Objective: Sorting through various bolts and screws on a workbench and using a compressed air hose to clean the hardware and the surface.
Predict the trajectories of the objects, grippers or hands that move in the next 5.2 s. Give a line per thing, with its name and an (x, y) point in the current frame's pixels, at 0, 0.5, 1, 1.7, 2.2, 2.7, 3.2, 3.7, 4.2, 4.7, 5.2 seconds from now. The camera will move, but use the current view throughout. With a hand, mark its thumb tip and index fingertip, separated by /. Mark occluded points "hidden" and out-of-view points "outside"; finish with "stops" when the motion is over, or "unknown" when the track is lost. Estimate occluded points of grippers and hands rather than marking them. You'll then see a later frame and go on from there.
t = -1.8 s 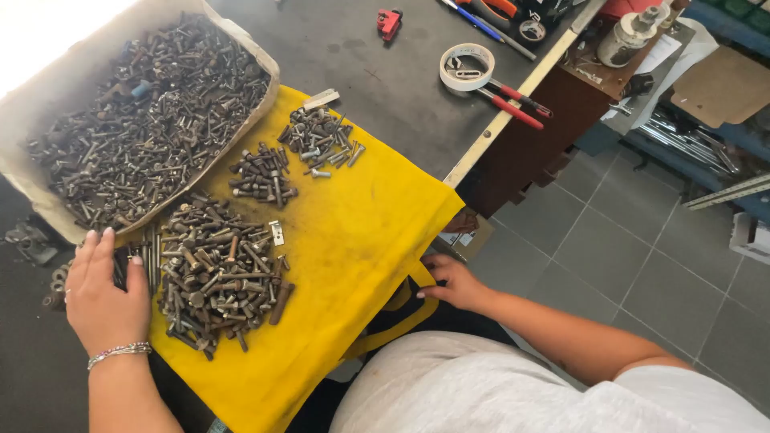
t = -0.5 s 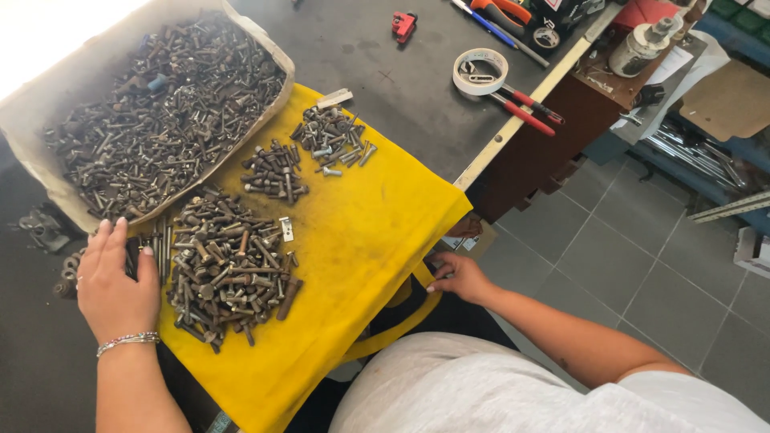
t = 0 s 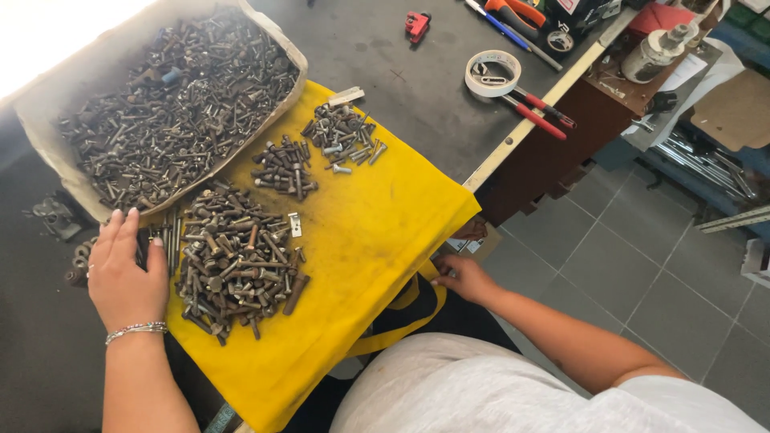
right hand: (433, 282)/(432, 268) (425, 275)/(434, 276) (425, 270)/(426, 263) (520, 221)/(459, 269) (530, 193)/(445, 202) (440, 260)/(420, 215) (519, 226)/(426, 225) (503, 283)/(422, 290) outside outside outside

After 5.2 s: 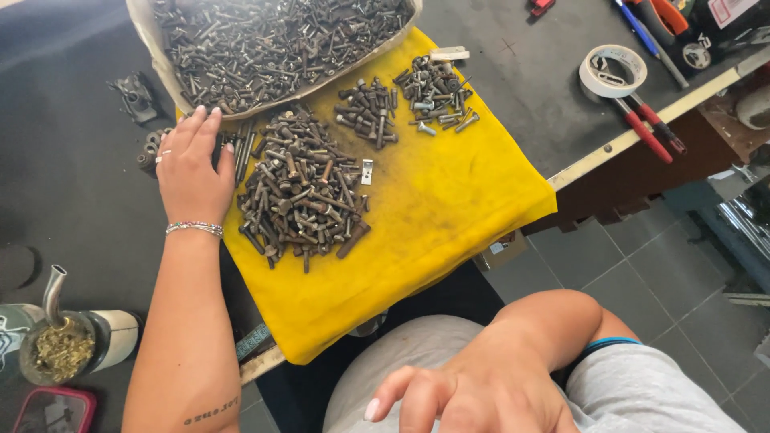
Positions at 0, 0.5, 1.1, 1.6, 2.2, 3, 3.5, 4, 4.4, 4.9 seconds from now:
right hand: outside outside outside outside (518, 189)/(450, 176) (348, 363)/(311, 334) (366, 92)/(348, 73) outside outside outside

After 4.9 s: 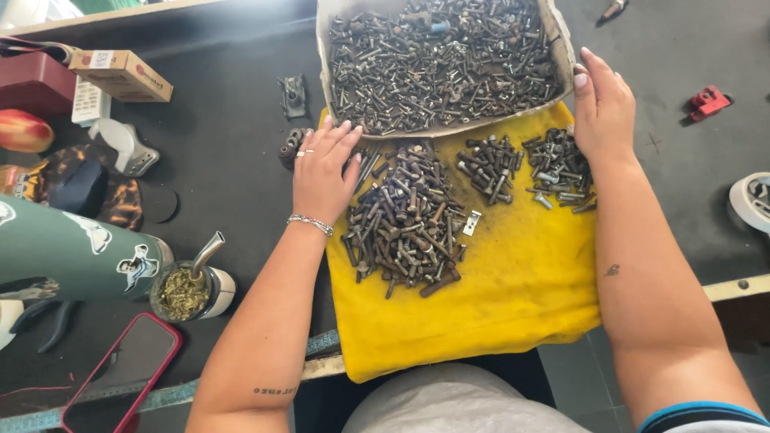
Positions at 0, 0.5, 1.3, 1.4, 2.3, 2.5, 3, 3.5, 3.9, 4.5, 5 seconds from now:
left hand: (356, 155)/(361, 130) (356, 154)/(361, 131) (358, 156)/(362, 128) (363, 151)/(367, 124) (408, 108)/(408, 97) (406, 110)/(402, 102) (374, 87)/(372, 64) (345, 60)/(340, 50) (377, 51)/(379, 55) (356, 52)/(366, 65) (358, 55)/(373, 60)
right hand: (582, 74)/(583, 51) (585, 69)/(580, 53) (579, 72)/(574, 57) (580, 70)/(575, 56) (581, 68)/(575, 57) (583, 67)/(576, 57) (588, 63)/(577, 58) stops

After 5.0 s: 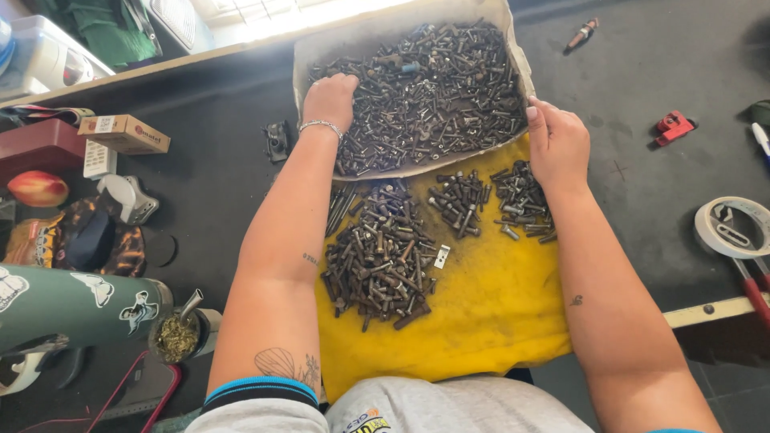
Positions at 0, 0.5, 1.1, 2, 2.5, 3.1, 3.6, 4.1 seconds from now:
small silver bolt: hidden hidden (428, 85) (537, 164) hidden hidden hidden hidden
small metal bolt: hidden hidden hidden hidden hidden (451, 30) (519, 161) hidden
left hand: (333, 99)/(346, 102) (347, 102)/(355, 94) (412, 105)/(423, 84) (521, 191)/(518, 176) (425, 53)/(443, 46) (440, 25)/(442, 31) (523, 162)/(520, 161) (502, 215)/(505, 200)
right hand: (533, 109)/(527, 100) (530, 108)/(527, 98) (532, 108)/(528, 100) (543, 108)/(532, 101) (534, 114)/(538, 99) (537, 112)/(540, 99) (547, 103)/(533, 110) (548, 104)/(534, 100)

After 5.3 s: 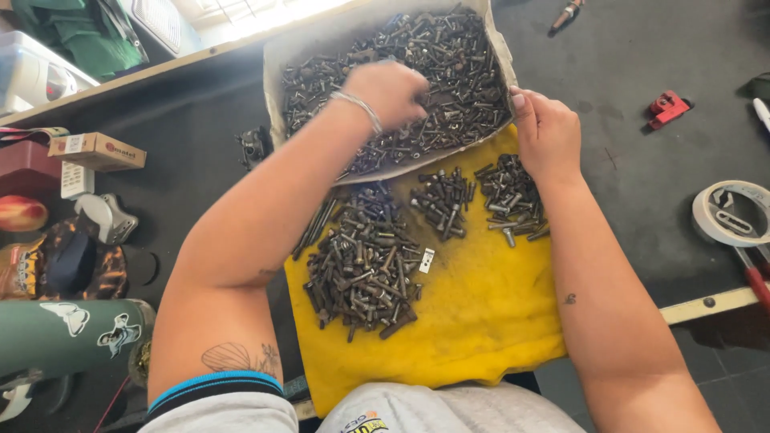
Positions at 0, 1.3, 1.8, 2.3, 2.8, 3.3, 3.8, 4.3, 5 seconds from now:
short silver bolt: hidden hidden hidden (450, 76) (525, 187) hidden hidden hidden hidden
left hand: (428, 114)/(410, 109) (367, 36)/(376, 37) (383, 22)/(370, 21) (453, 72)/(455, 79) (526, 188)/(524, 179) (465, 124)/(458, 112) (372, 106)/(362, 81) (458, 234)/(467, 137) (353, 403)/(367, 383)
right hand: (520, 97)/(508, 94) (518, 95)/(511, 88) (518, 92)/(510, 89) (523, 93)/(512, 88) (532, 87)/(516, 95) (531, 90)/(514, 96) (530, 85)/(511, 99) (527, 87)/(513, 92) (525, 95)/(507, 97)

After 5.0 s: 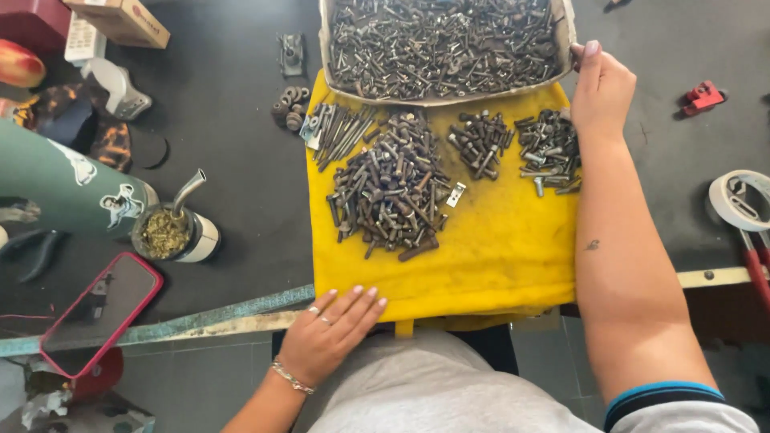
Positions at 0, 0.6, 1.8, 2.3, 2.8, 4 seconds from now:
grey water bottle with black flip lid: hidden hidden hidden outside outside (367, 356)
left hand: (363, 322)/(383, 303) (305, 340)/(319, 321) (338, 332)/(346, 326) (148, 319)/(114, 311) outside (404, 339)/(352, 313)

